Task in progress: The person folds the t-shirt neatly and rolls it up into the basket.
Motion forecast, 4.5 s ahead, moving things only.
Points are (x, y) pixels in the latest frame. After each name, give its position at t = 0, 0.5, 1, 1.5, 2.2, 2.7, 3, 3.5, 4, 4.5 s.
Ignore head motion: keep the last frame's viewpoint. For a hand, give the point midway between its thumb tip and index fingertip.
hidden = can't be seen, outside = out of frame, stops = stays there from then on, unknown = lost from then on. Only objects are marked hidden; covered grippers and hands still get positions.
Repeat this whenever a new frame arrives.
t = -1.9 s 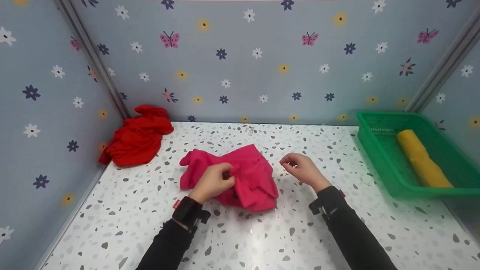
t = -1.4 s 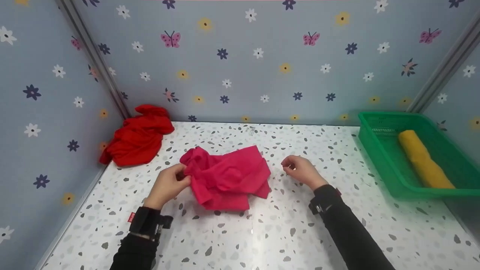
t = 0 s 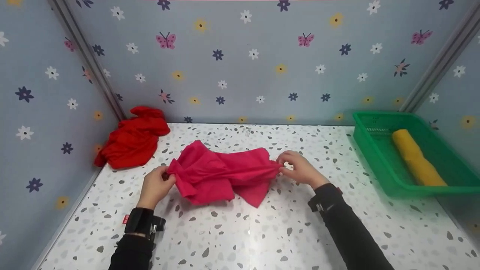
pink t-shirt: (225, 173) (234, 168) (245, 166) (248, 172) (252, 181) (253, 181) (253, 181) (254, 178) (256, 180) (257, 192)
left hand: (168, 171) (163, 151) (167, 146) (175, 152) (205, 175) (204, 191) (208, 193) (178, 172) (158, 161) (176, 175)
right hand: (275, 164) (294, 152) (318, 143) (324, 160) (315, 184) (314, 187) (315, 189) (333, 180) (346, 180) (341, 193)

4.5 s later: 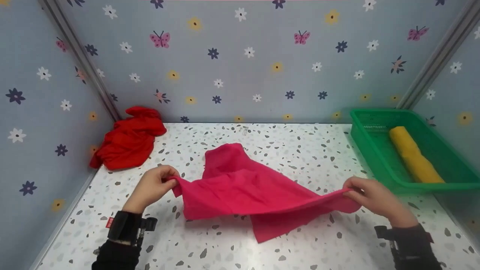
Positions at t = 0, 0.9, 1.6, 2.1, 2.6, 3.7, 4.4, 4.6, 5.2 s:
pink t-shirt: (253, 192) (255, 196) (259, 203) (261, 189) (269, 73) (258, 140) (257, 158) (256, 165) (259, 191)
left hand: (172, 176) (204, 182) (189, 199) (189, 171) (175, 72) (181, 152) (176, 173) (177, 183) (176, 212)
right hand: (339, 191) (314, 203) (331, 206) (322, 168) (360, 82) (321, 156) (329, 180) (331, 191) (338, 213)

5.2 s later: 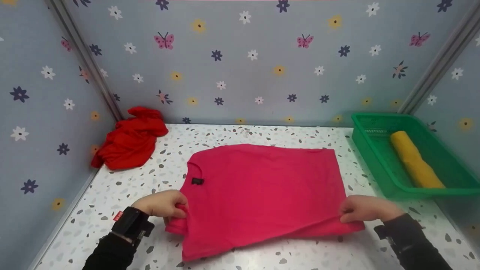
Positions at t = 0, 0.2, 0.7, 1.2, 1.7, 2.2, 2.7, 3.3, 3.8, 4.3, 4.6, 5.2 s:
pink t-shirt: (261, 194) (261, 191) (247, 98) (251, 146) (254, 152) (256, 157) (257, 164) (256, 168) (256, 174) stops
left hand: (177, 213) (178, 201) (147, 84) (179, 167) (181, 167) (184, 175) (181, 183) (177, 194) (173, 207) (170, 211) (168, 204) (176, 217)
right hand: (339, 217) (330, 201) (370, 91) (328, 161) (328, 173) (331, 185) (332, 199) (332, 205) (334, 213) (336, 217) stops

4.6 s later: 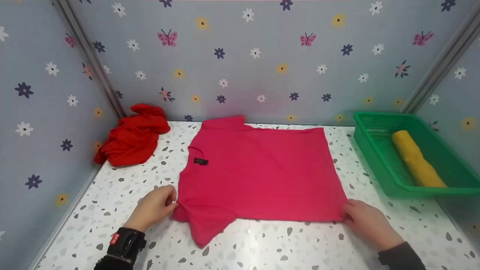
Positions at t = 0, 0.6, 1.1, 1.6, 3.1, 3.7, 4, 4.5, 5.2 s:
left hand: (171, 201) (178, 213) (181, 195) (183, 197) (175, 170) (179, 149) (181, 146) stops
right hand: (338, 215) (339, 216) (338, 214) (342, 220) (349, 203) (345, 179) (343, 175) (338, 172) (334, 172)

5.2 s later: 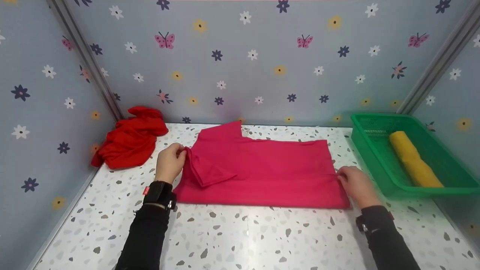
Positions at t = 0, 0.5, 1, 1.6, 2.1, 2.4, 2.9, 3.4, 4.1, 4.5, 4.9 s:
pink t-shirt: (258, 172) (258, 172) (258, 173) (258, 172) (258, 173) (257, 178) (256, 187) (255, 193) stops
left hand: (180, 147) (178, 153) (173, 180) (177, 197) (174, 198) (171, 203) (165, 216) (162, 225) (187, 204) (189, 197) (194, 180)
right hand: (332, 173) (335, 175) (334, 194) (332, 205) (332, 203) (333, 209) (335, 221) (337, 229) stops

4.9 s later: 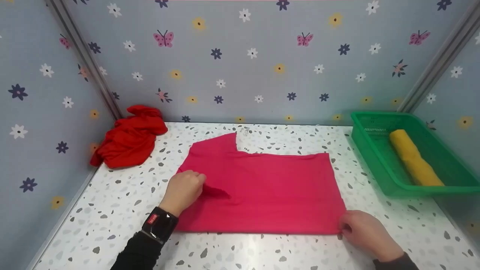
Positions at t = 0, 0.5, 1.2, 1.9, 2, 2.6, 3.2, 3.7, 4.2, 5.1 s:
pink t-shirt: (256, 192) (255, 192) (255, 192) (255, 192) (255, 192) (255, 195) (255, 201) stops
left hand: (194, 180) (205, 168) (177, 197) (163, 224) (163, 224) (161, 226) (157, 233) (160, 234) (179, 224) (178, 222)
right hand: (337, 228) (337, 228) (337, 228) (337, 227) (337, 228) (338, 231) (340, 238) (339, 240) (331, 201) (322, 160)

